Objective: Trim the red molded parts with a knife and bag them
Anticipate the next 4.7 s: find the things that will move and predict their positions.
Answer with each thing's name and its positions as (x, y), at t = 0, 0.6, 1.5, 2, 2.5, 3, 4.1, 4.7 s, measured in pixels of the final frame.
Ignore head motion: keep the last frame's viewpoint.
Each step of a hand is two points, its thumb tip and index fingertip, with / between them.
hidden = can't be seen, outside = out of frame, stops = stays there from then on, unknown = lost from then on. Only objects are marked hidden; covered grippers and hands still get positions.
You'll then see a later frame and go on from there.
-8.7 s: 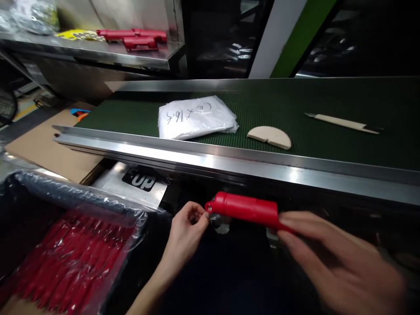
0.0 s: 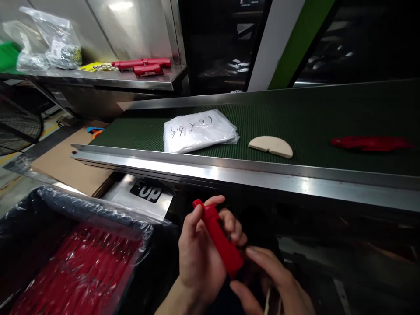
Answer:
red molded plastic part: (220, 241) (237, 227) (244, 266) (229, 275) (229, 278) (230, 279) (219, 258) (225, 267)
wooden-handled trimming knife: hidden (312, 284) (267, 242) (248, 224) (244, 226) (242, 227) (256, 287) (270, 237)
left hand: (200, 205)/(222, 200) (197, 208)/(218, 200) (259, 254)/(246, 230) (226, 238)/(236, 236) (224, 242)/(235, 238) (224, 242)/(236, 240) (217, 224)/(224, 221) (245, 255)/(233, 241)

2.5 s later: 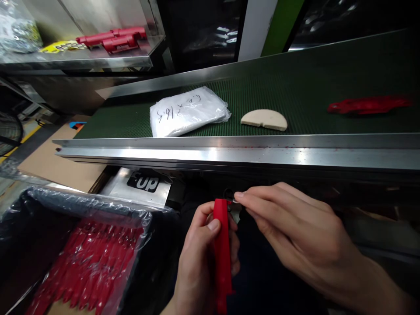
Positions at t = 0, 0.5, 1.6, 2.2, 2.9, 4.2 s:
red molded plastic part: (222, 251) (223, 252) (213, 233) (217, 241) (225, 245) (228, 261)
wooden-handled trimming knife: (236, 202) (235, 203) (249, 256) (263, 209) (273, 202) (273, 213)
left hand: (217, 219)/(227, 214) (216, 219)/(228, 216) (208, 202)/(216, 199) (237, 228)/(225, 217) (249, 240)/(237, 229) (235, 238)/(250, 234)
right hand: (261, 215)/(239, 199) (259, 216)/(238, 201) (255, 266)/(228, 258) (267, 225)/(242, 209) (279, 213)/(256, 198) (276, 231)/(252, 221)

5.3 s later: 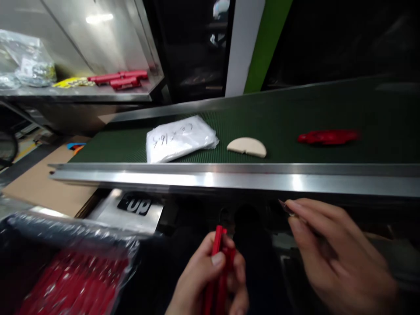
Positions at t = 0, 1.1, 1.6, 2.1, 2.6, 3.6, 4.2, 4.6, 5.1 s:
red molded plastic part: (219, 267) (249, 130) stops
red molded plastic part: (327, 137) (306, 130) (193, 275) (183, 314) (182, 314) (168, 284) (169, 272) (173, 280) (181, 288)
wooden-handled trimming knife: (299, 217) (380, 146) (253, 232) (194, 254) (194, 258) (211, 304) (215, 303) (213, 252) (222, 250)
left hand: (221, 248)/(230, 246) (260, 138)/(266, 146) (211, 258)/(205, 235) (180, 274)/(194, 265) (178, 276)/(192, 266) (165, 245)/(177, 235) (164, 235)/(175, 226) (192, 257)/(181, 247) (204, 276)/(190, 265)
right hand: (296, 224)/(289, 205) (336, 149)/(308, 141) (243, 243)/(235, 220) (227, 272)/(197, 259) (222, 274)/(195, 261) outside/(190, 308) (220, 312)/(196, 308) (240, 264)/(210, 257) (229, 266)/(201, 254)

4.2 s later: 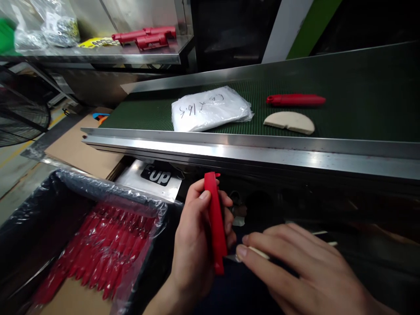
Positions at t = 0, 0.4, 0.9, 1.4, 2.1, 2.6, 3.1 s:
red molded plastic part: (215, 222) (219, 229) (228, 236) (241, 237) (244, 237) (261, 268) (248, 261)
wooden-handled trimming knife: (262, 254) (262, 211) (275, 209) (273, 197) (284, 221) (265, 196) (285, 217)
left hand: (209, 190)/(218, 185) (240, 213)/(223, 205) (258, 228)/(231, 221) (265, 248)/(253, 236) (262, 249)/(261, 225) (276, 272)/(266, 261) (238, 235)/(288, 248)
right hand: (268, 262)/(242, 255) (293, 225)/(263, 213) (280, 225)/(254, 209) (298, 211)/(275, 196) (293, 237)/(269, 224) (295, 216)/(274, 202) (286, 233)/(266, 224)

